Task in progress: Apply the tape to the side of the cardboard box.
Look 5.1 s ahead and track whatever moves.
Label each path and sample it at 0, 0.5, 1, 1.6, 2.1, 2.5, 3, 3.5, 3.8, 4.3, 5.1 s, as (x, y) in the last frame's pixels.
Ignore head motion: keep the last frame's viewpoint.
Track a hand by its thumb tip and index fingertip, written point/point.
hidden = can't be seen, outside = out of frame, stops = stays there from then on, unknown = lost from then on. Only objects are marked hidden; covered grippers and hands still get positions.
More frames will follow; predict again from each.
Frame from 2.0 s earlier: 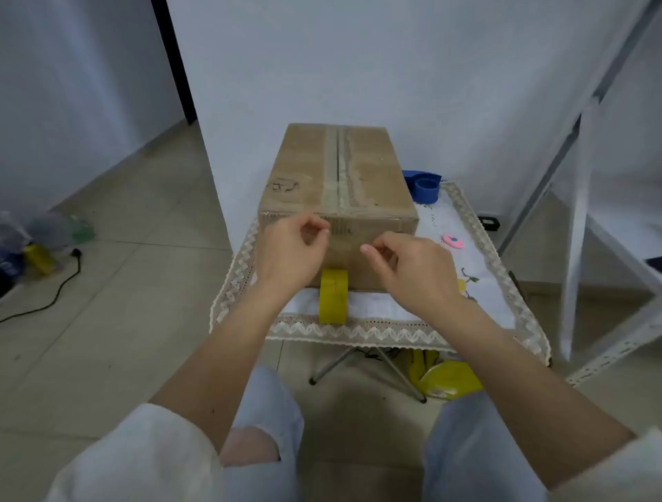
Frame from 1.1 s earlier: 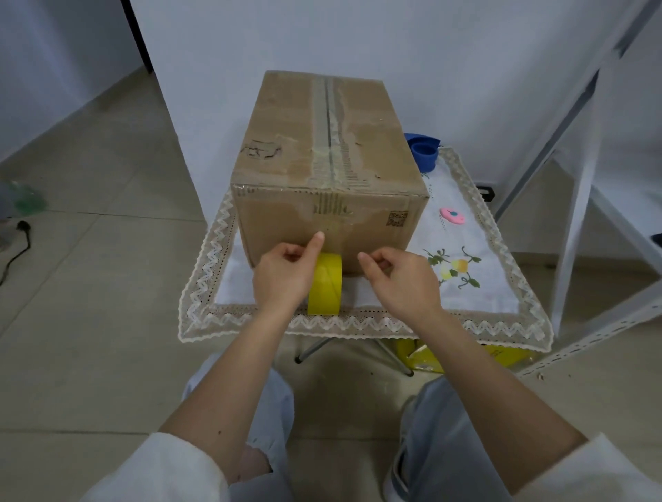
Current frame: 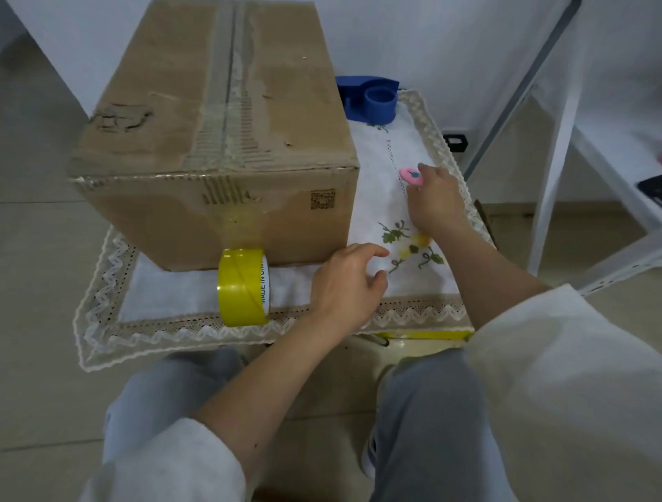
yellow tape roll: (243, 287) (243, 287) (243, 287) (245, 292) (247, 296) (246, 299) (242, 298) (253, 296) (252, 297) (249, 290) (245, 299)
small pink box cutter: (412, 176) (402, 171) (363, 226) (278, 244) (268, 249) (252, 249) (236, 250) (229, 253) (231, 252) (238, 249) (274, 256)
left hand: (383, 267)/(388, 247) (371, 257)/(381, 247) (235, 237)/(206, 234) (235, 242)/(225, 252) (236, 248)/(233, 251) (231, 251)/(233, 252) (233, 258)/(225, 253) (224, 259)/(225, 249) (223, 257)/(222, 245) (225, 256)/(220, 243) (225, 269)/(226, 254)
right hand: (415, 185)/(419, 176) (402, 178)/(403, 167) (367, 223)/(359, 216) (284, 248)/(272, 233) (262, 246)/(267, 248) (244, 249)/(252, 243) (234, 247)/(245, 236) (238, 252)/(249, 249) (248, 253)/(252, 250) (258, 252)/(259, 250) (271, 253)/(289, 249)

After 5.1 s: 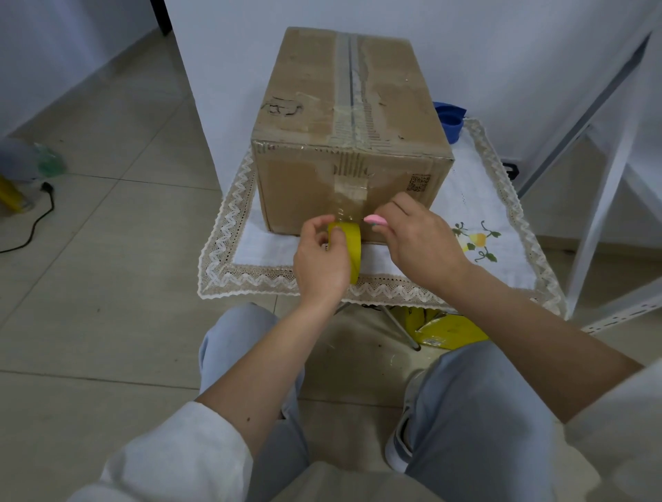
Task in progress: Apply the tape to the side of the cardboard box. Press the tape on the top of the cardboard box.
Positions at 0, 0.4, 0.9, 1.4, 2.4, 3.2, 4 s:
yellow tape roll: (346, 252) (346, 252) (346, 253) (346, 259) (455, 242) (437, 232) (457, 233)
small pink box cutter: (376, 220) (360, 217) (356, 220) (388, 224) (520, 235) (491, 248) (489, 254)
left hand: (334, 228)/(335, 217) (334, 232)/(336, 222) (334, 229)/(335, 219) (333, 234)/(336, 221) (480, 256)/(488, 219) (460, 258)/(471, 229) (328, 173)/(333, 145)
right hand: (374, 218)/(383, 220) (360, 213)/(363, 212) (371, 228)/(369, 224) (384, 224)/(388, 223) (518, 240)/(519, 224) (489, 251)/(498, 244) (392, 192)/(396, 176)

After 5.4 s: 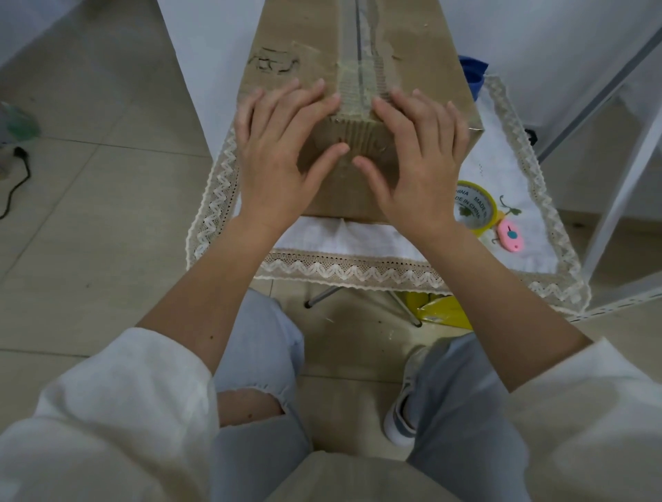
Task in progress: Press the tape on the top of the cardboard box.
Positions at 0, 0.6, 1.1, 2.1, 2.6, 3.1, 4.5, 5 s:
left hand: (343, 135)/(328, 96) (345, 144)/(327, 96) (351, 154)/(326, 97) (339, 182)/(324, 95) (341, 191)/(327, 95) (354, 171)/(325, 96) (349, 141)/(351, 37) (346, 153)/(358, 60)
right hand: (362, 147)/(388, 100) (352, 161)/(388, 101) (368, 149)/(390, 99) (340, 164)/(386, 102) (337, 184)/(386, 103) (347, 181)/(384, 104) (362, 141)/(382, 49) (368, 143)/(379, 66)

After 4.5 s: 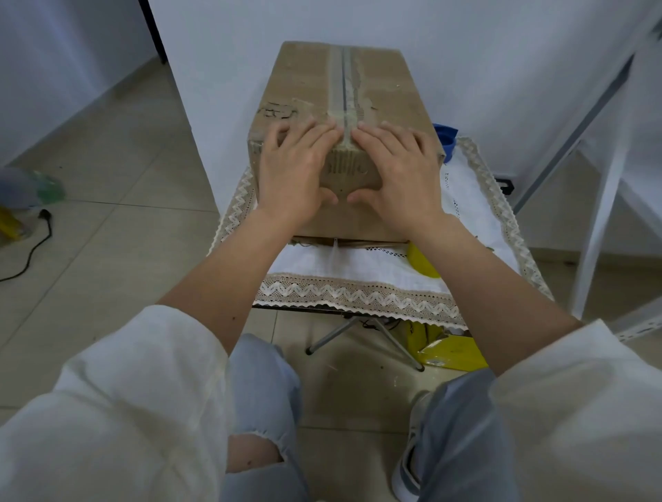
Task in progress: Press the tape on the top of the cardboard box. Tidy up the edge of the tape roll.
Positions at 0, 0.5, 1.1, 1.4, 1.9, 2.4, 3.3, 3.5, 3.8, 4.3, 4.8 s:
yellow tape roll: (423, 260) (423, 260) (423, 260) (423, 260) (446, 244) (447, 240) (471, 218) (468, 221) (471, 224) (468, 225) (471, 220)
left hand: (337, 203)/(333, 126) (335, 212)/(341, 141) (384, 199)/(404, 178) (447, 250)/(464, 241) (468, 273)/(465, 230) (460, 264)/(475, 228) (484, 238)/(467, 203) (484, 238)/(466, 203) (486, 244)/(465, 199) (474, 239)/(454, 194) (476, 246)/(474, 203)
right hand: (347, 202)/(359, 134) (353, 204)/(358, 145) (444, 192)/(439, 176) (494, 227)/(488, 219) (484, 232)/(483, 226) (481, 258)/(486, 243) (484, 217)/(480, 218) (481, 220)/(474, 217) (480, 226)/(473, 214) (484, 220)/(485, 203) (479, 224)/(467, 220)

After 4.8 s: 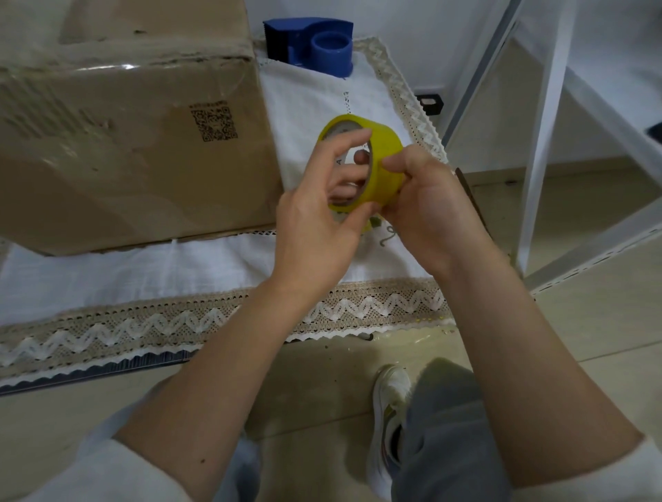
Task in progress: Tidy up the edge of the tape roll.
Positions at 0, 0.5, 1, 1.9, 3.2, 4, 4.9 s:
yellow tape roll: (361, 164) (358, 162) (345, 162) (344, 167) (339, 161) (341, 159) (344, 167)
left hand: (380, 206)/(361, 132) (383, 202)/(356, 124) (368, 181)/(331, 117) (368, 191)/(341, 126) (363, 188)/(331, 128) (361, 190)/(332, 127) (359, 195)/(351, 132)
right hand: (380, 168)/(358, 165) (380, 182)/(358, 158) (367, 162)/(371, 140) (365, 168)/(365, 160) (371, 160)/(370, 160) (369, 157)/(370, 153) (370, 159)/(367, 163)

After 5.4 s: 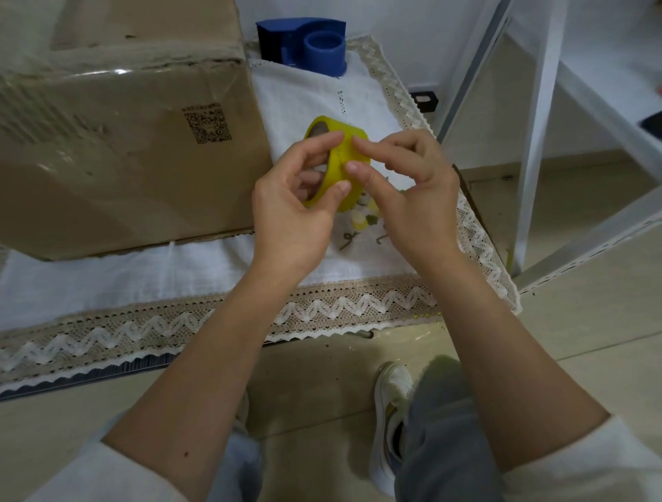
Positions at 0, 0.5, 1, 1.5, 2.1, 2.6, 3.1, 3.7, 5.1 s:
yellow tape roll: (336, 164) (343, 169) (339, 170) (339, 162) (344, 150) (337, 147) (321, 161) (336, 148) (345, 167)
left hand: (352, 187)/(341, 136) (355, 195)/(343, 143) (357, 199)/(343, 138) (355, 179)/(343, 135) (361, 188)/(364, 159) (356, 181)/(350, 145) (347, 181)/(340, 149) (361, 184)/(352, 136) (361, 189)/(336, 142)
right hand: (354, 162)/(361, 138) (357, 157)/(356, 154) (360, 159)/(360, 165) (369, 158)/(373, 137) (376, 166)/(365, 171) (375, 161)/(376, 123) (360, 160)/(355, 160) (385, 151)/(385, 152) (368, 153)/(365, 158)

